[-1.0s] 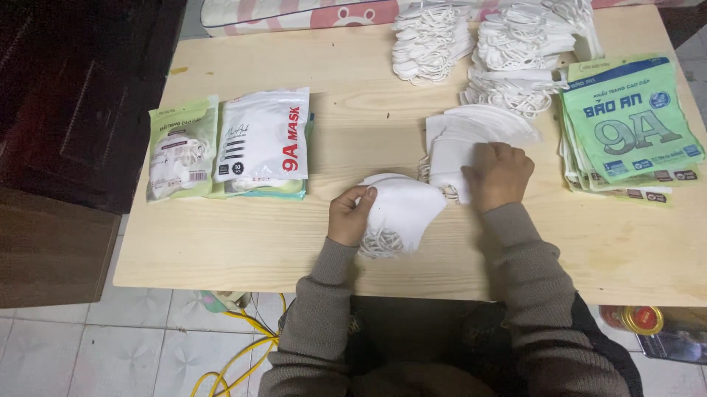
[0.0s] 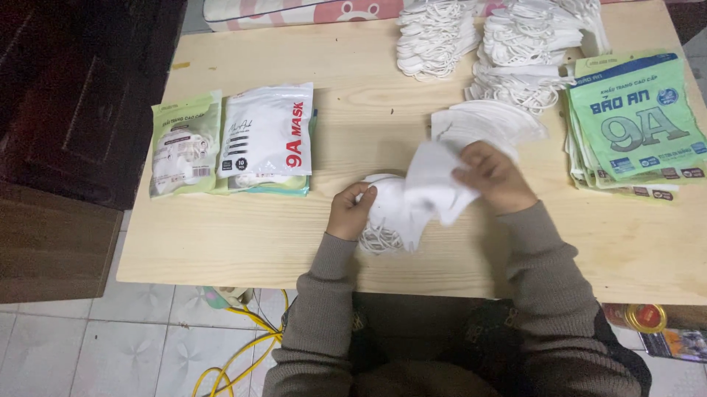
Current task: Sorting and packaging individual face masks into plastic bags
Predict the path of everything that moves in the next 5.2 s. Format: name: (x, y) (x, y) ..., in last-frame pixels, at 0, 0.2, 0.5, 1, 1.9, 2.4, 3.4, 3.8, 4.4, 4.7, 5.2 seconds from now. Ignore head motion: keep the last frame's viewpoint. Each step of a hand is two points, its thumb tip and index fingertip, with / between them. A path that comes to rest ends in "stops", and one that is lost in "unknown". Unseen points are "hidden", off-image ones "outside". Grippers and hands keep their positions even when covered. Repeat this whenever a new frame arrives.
stack of white face masks: (386, 215) (388, 218) (391, 217) (387, 218) (229, 243) (325, 224) (399, 217) (396, 211) (397, 212) (387, 213) (398, 216)
white face mask: (439, 183) (412, 207) (402, 208) (390, 212) (228, 240) (325, 220) hidden hidden hidden hidden hidden
white face mask: hidden (470, 157) (470, 157) (470, 157) (470, 157) (366, 165) (404, 213) (402, 208) (404, 209) (387, 205) hidden
white face mask: hidden hidden hidden hidden hidden hidden (447, 163) (447, 163) (448, 172) (440, 193) (402, 211)
left hand: (370, 187)/(374, 188) (369, 187)/(375, 189) (369, 187)/(376, 189) (363, 194)/(362, 191) (191, 254)/(191, 272) (296, 214)/(300, 206) (376, 194)/(385, 188) (371, 189)/(381, 182) (373, 190)/(382, 182) (370, 190)/(378, 185) (372, 187)/(385, 186)
right hand: (456, 172)/(462, 160) (421, 195)/(423, 179) (415, 198)/(416, 184) (420, 178)/(419, 165) (299, 155)/(285, 117) (382, 159)/(373, 138) (417, 194)/(418, 189) (452, 171)/(471, 134) (459, 164)/(463, 158) (449, 171)/(452, 163) (412, 191)/(413, 189)

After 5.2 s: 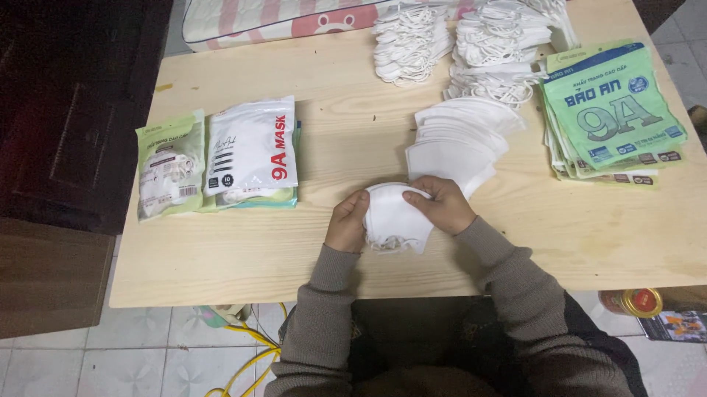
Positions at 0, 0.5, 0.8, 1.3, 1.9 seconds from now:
white face mask: (441, 163) (441, 163) (441, 163) (438, 168) (442, 181)
right hand: (406, 193)/(407, 192) (431, 169)/(436, 154) (452, 172)/(463, 142) (457, 159)/(461, 153) (456, 174)/(454, 163)

